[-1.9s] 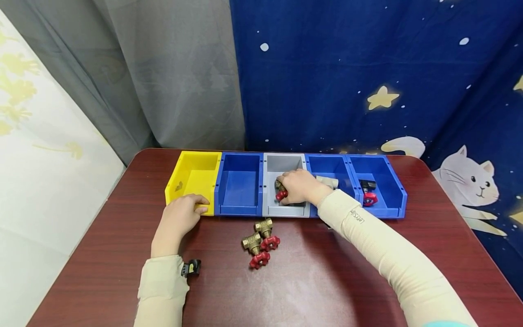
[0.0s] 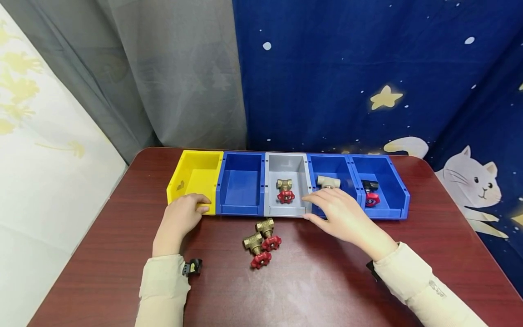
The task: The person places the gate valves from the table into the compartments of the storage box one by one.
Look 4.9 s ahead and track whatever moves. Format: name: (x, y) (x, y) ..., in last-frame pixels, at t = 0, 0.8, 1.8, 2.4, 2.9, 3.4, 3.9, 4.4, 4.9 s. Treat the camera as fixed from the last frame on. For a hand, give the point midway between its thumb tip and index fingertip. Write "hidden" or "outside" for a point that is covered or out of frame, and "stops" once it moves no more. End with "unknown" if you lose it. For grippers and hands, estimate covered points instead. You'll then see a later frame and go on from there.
right hand: (299, 209) (320, 211) (360, 203) (371, 201) (369, 206) (368, 212) stops

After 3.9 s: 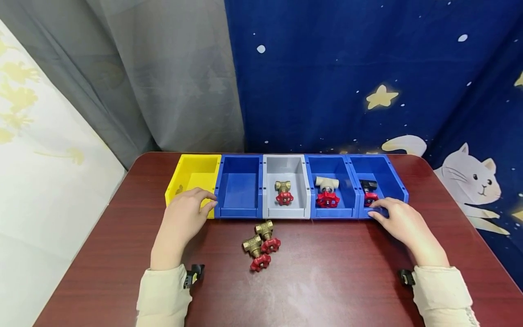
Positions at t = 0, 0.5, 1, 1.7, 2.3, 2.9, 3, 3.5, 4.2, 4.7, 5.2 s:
brass gate valve with red handwheel: (256, 253) (256, 253) (256, 253) (256, 253) (260, 250) (260, 249) (260, 249) (260, 249) (257, 250) (255, 252) (250, 244)
left hand: (209, 203) (236, 210) (259, 227) (256, 246) (258, 252) (257, 251) (257, 251) (256, 250) (256, 250) (254, 254) (249, 246)

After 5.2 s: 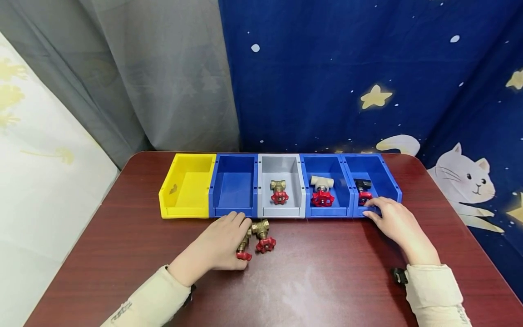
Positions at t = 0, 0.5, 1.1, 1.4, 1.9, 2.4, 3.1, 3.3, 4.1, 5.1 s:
brass gate valve with red handwheel: (244, 243) (242, 226) (240, 211) (239, 203) (238, 195) (239, 189) (240, 190) stops
left hand: (243, 245) (242, 229) (239, 212) (238, 205) (236, 197) (237, 189) (238, 191) (238, 192) (239, 194) (242, 189)

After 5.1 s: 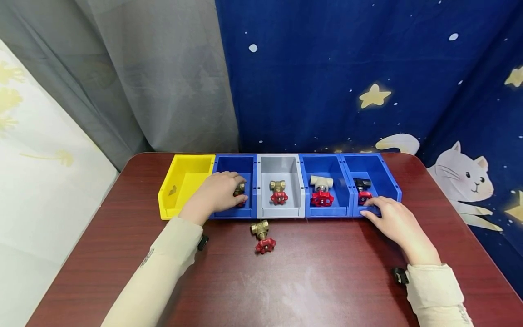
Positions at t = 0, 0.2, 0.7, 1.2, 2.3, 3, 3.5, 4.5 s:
left hand: (241, 190) (243, 193) (250, 206) (263, 222) (263, 238) (263, 241) (265, 241) (267, 246)

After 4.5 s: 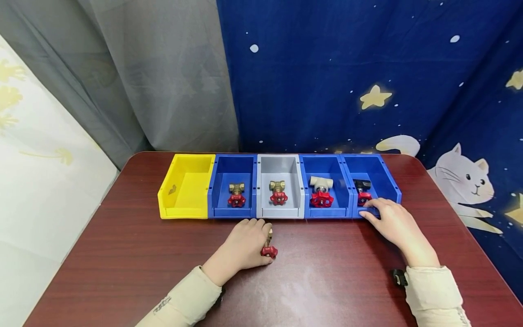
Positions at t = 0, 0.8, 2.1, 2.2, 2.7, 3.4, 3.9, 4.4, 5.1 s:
brass gate valve with red handwheel: (267, 243) (258, 248) (221, 254) (219, 256) (207, 248) (193, 236) (189, 230) (185, 218) (187, 203)
left hand: (266, 247) (260, 247) (223, 254) (221, 255) (210, 247) (194, 235) (189, 229) (187, 217) (186, 204)

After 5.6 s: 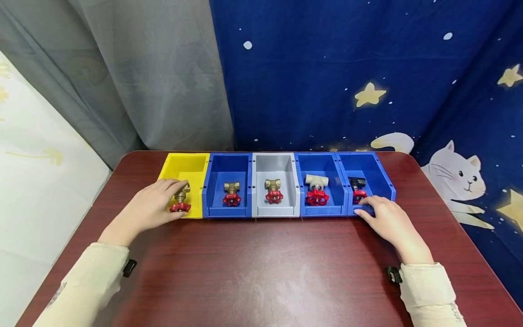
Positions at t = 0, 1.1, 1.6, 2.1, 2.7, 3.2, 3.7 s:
brass gate valve with red handwheel: (181, 198) (185, 188) (190, 188) (191, 189) stops
left hand: (180, 199) (185, 188) (189, 189) (191, 190) (192, 191) (193, 191) (190, 188)

